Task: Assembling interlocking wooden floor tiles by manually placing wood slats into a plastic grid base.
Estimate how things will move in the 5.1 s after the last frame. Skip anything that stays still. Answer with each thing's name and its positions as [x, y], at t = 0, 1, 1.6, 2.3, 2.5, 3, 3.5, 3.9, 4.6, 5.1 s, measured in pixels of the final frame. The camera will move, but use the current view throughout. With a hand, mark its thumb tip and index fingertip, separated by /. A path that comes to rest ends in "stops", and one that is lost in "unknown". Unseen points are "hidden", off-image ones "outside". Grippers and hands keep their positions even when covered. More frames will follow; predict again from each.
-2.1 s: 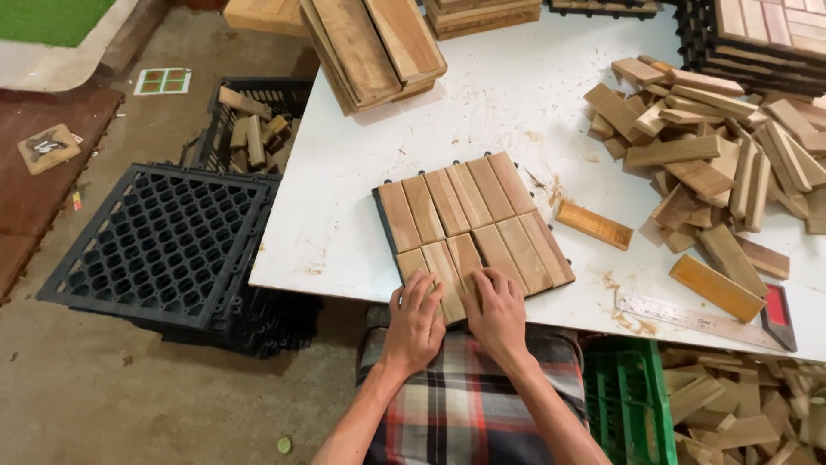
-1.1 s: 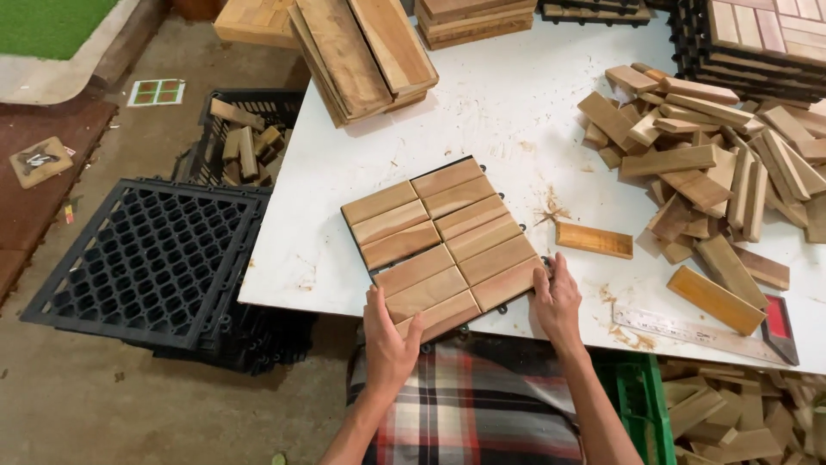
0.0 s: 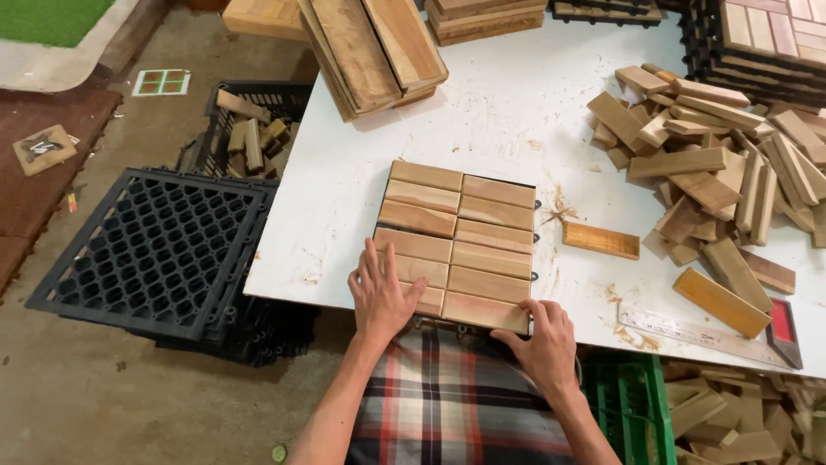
pinkish wood slat: [485, 311] [478, 296] [477, 296] [482, 276] [482, 269] [485, 272] [482, 270] [490, 275] [496, 292] [477, 291]
brown wood slat: [488, 285] [488, 285] [480, 286] [477, 276] [479, 267] [481, 273] [477, 288] [483, 300] [463, 336] [400, 309]
tan wood slat: [490, 260] [490, 260] [490, 260] [490, 260] [492, 242] [492, 246] [477, 282] [480, 287] [445, 308] [394, 296]
left hand: [426, 279]/[387, 243] [427, 281]/[390, 247] [421, 279]/[388, 247] [423, 279]/[391, 246] [423, 278]/[391, 247] [423, 278]/[391, 246] [424, 280]/[392, 247] [422, 278]/[393, 247] [467, 297]/[468, 294] [428, 275]/[417, 267]
right hand: [493, 333]/[523, 309] [479, 327]/[502, 288] [478, 319]/[500, 283] [492, 301]/[501, 268] [488, 297]/[498, 255] [489, 295]/[507, 261] [487, 296]/[497, 249] [486, 305]/[504, 276] [483, 303]/[479, 304] [477, 311]/[490, 282]

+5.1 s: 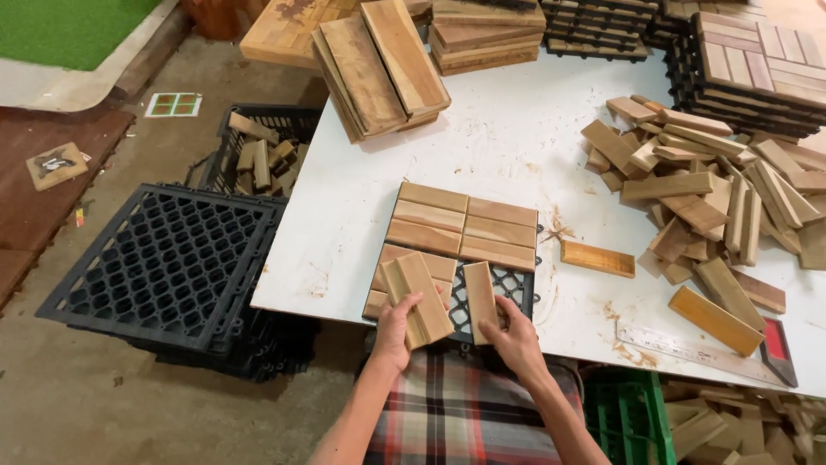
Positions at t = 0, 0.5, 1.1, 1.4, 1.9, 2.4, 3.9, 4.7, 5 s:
pinkish wood slat: [481, 302] [477, 311] [475, 310] [479, 299] [473, 289] [465, 296] stops
brown wood slat: [426, 297] [431, 307] [441, 327] [452, 347] [433, 341] [433, 345] [492, 299] stops
tan wood slat: [404, 304] [413, 303] [413, 325] [430, 342] [415, 344] [413, 346] [431, 321] [487, 324] [518, 306]
left hand: [434, 286]/[424, 280] [448, 307]/[438, 296] [436, 316]/[432, 303] [466, 342]/[452, 333] [447, 345]/[431, 332] [441, 339]/[431, 333] [449, 305]/[445, 301] [472, 311]/[473, 293] [471, 311]/[464, 286]
right hand: [480, 323]/[492, 296] [487, 322]/[483, 315] [491, 323]/[492, 311] [497, 286]/[506, 271] [484, 282]/[487, 263] [465, 303]/[475, 280] [483, 320]/[499, 292] [488, 331]/[492, 303] [514, 315]/[535, 296]

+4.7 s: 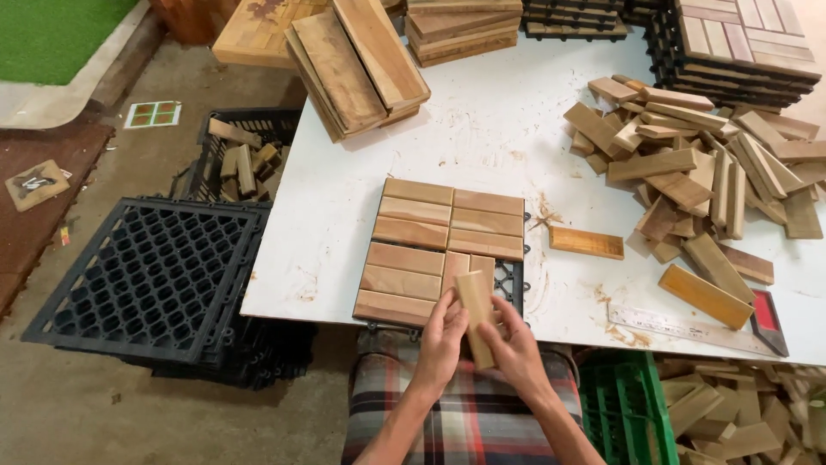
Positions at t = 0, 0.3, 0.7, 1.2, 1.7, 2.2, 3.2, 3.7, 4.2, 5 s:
wooden floor tile with black plastic grid base: [445, 252] [445, 252] [445, 252] [445, 252] [445, 252] [445, 252] [445, 252] [445, 252] [445, 252] [438, 270]
tan wood slat: [479, 318] [511, 297] [508, 298] [468, 197] stops
left hand: [463, 306]/[464, 288] [463, 306]/[454, 281] [462, 308]/[458, 283] [442, 307]/[454, 284] [442, 304]/[449, 284] [441, 294]/[446, 274] [442, 298]/[430, 267] [444, 293]/[428, 264] [426, 279]/[422, 269] [428, 345]/[418, 321]
right hand: [480, 325]/[483, 296] [507, 307]/[528, 286] [476, 323]/[507, 288] [436, 323]/[470, 271] [441, 320]/[456, 262] [439, 322]/[456, 265] [448, 296]/[462, 264] [449, 295]/[461, 266] [452, 298]/[467, 268] [471, 309]/[473, 287]

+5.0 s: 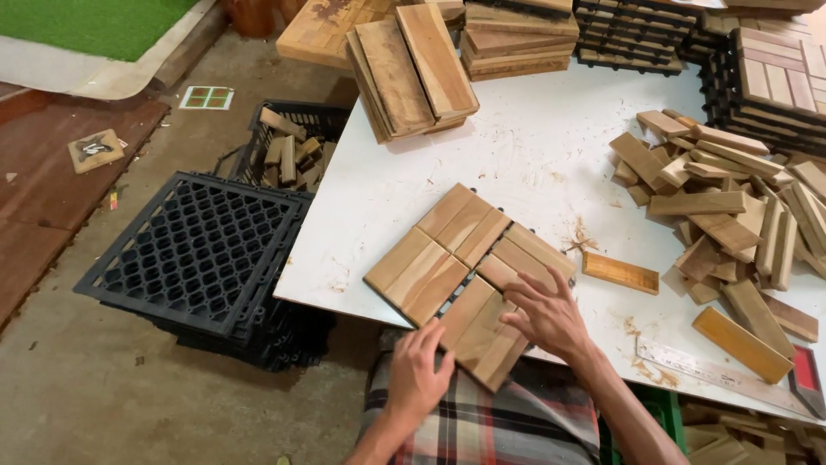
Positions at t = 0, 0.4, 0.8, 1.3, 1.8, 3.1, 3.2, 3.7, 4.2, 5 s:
dark-streaked wood slat: [435, 291] [435, 291] [435, 291] [435, 291] [435, 291] [477, 301] [475, 300] [471, 304] [464, 299] [441, 283]
pale grained wood slat: [416, 275] [416, 275] [416, 275] [416, 275] [416, 275] [416, 275] [416, 275] [443, 318] [438, 314] [414, 321]
yellowish wood slat: [396, 260] [396, 260] [396, 260] [396, 260] [396, 260] [424, 304] [426, 303] [430, 305] [433, 296] [390, 324]
left hand: [453, 350]/[445, 325] [485, 365]/[486, 351] [435, 332]/[411, 301] [436, 331]/[412, 300] [436, 332]/[413, 300] [427, 325]/[407, 293] [426, 326]/[405, 296] [435, 315]/[421, 301] [454, 313]/[426, 298] [407, 331]/[388, 320]
right hand: [500, 320]/[502, 299] [501, 306]/[510, 270] [464, 350]/[483, 304] [460, 351]/[485, 306] [459, 350]/[483, 303] [439, 347]/[464, 313] [438, 349]/[464, 312] [463, 314]/[475, 293] [466, 314]/[475, 291] [452, 295]/[437, 274]

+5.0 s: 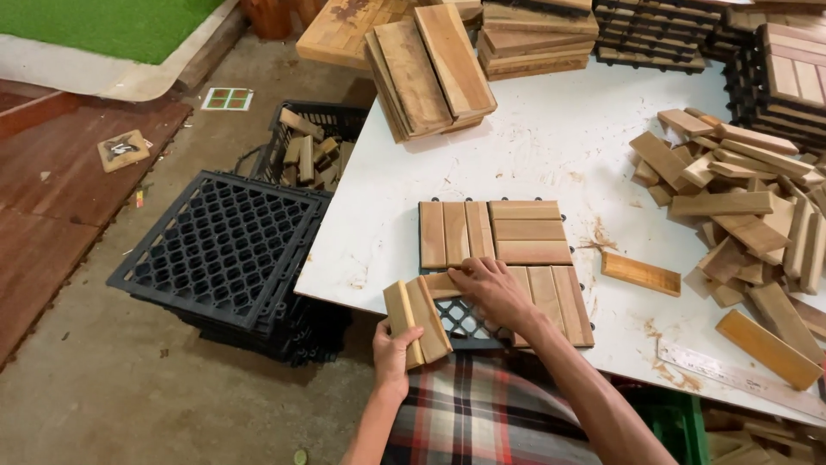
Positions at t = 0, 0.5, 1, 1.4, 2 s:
pale grained wood slat: [429, 320] [437, 319] [452, 315] [455, 305] [460, 298]
yellowish wood slat: [403, 324] [407, 323] [408, 334] [409, 336] [468, 333]
left hand: [420, 330]/[401, 320] [430, 331]/[403, 317] [428, 341]/[407, 322] [430, 340]/[407, 323] [453, 354]/[454, 308]
right hand: [464, 296]/[450, 275] [442, 308]/[443, 284] [457, 330]/[448, 301] [470, 319]/[445, 310] [484, 319]/[483, 302]

